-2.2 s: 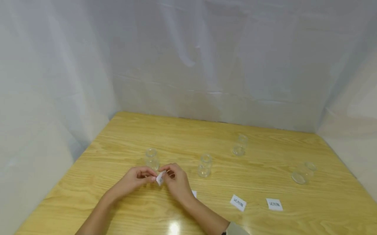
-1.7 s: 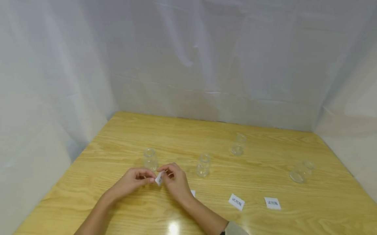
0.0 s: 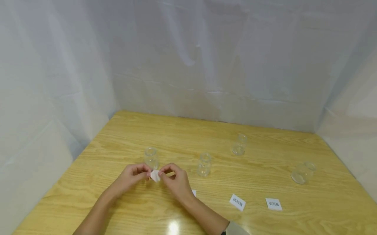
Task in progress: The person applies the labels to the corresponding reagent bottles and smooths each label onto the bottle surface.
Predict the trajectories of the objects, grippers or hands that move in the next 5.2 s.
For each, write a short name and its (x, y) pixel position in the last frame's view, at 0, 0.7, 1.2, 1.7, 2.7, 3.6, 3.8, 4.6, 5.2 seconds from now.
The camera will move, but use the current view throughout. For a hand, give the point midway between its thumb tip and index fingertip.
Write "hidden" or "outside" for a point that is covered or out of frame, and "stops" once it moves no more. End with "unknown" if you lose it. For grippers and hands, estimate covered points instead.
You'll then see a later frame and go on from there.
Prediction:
white printed label: (157, 176) (155, 173) (156, 172) (156, 172) (161, 170) (160, 171) (160, 166) (161, 167) (156, 169)
blank label backing paper: (153, 176) (145, 174) (136, 183) (134, 189) hidden hidden hidden (135, 190) (135, 190)
left hand: (147, 173) (139, 169) (129, 175) (127, 181) (157, 171) (156, 171) (155, 168) (152, 167) (147, 167)
right hand: (156, 171) (157, 170) (159, 169) (159, 169) (162, 167) (157, 169) (162, 166) (163, 165) (159, 166)

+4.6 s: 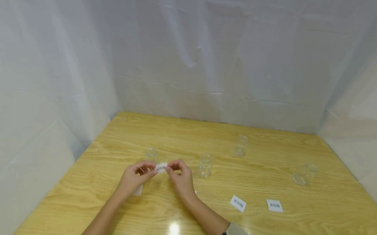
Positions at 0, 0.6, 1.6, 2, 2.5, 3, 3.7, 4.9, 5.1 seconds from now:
white printed label: (161, 168) (157, 170) (152, 167) stops
left hand: (152, 168) (147, 167) (143, 166) (143, 165) (143, 165) (143, 165) (143, 164) (146, 159) (147, 159)
right hand: (163, 165) (160, 167) (154, 166) (154, 165) (155, 165) (154, 163) (154, 162) (153, 159) (152, 158)

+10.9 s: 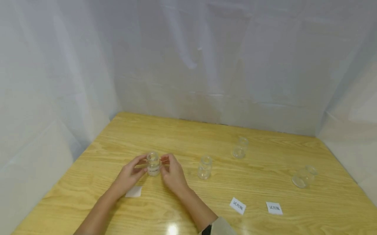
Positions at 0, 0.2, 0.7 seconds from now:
right hand: (157, 161) (158, 161) (168, 160)

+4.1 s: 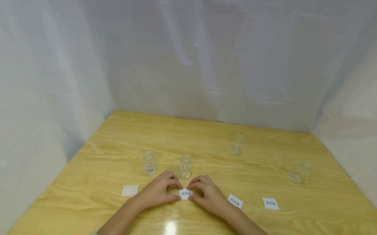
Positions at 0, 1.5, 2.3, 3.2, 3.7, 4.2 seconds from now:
left hand: (178, 192) (181, 192) (181, 189) stops
right hand: (183, 191) (184, 191) (183, 188) (189, 180) (183, 186) (185, 186)

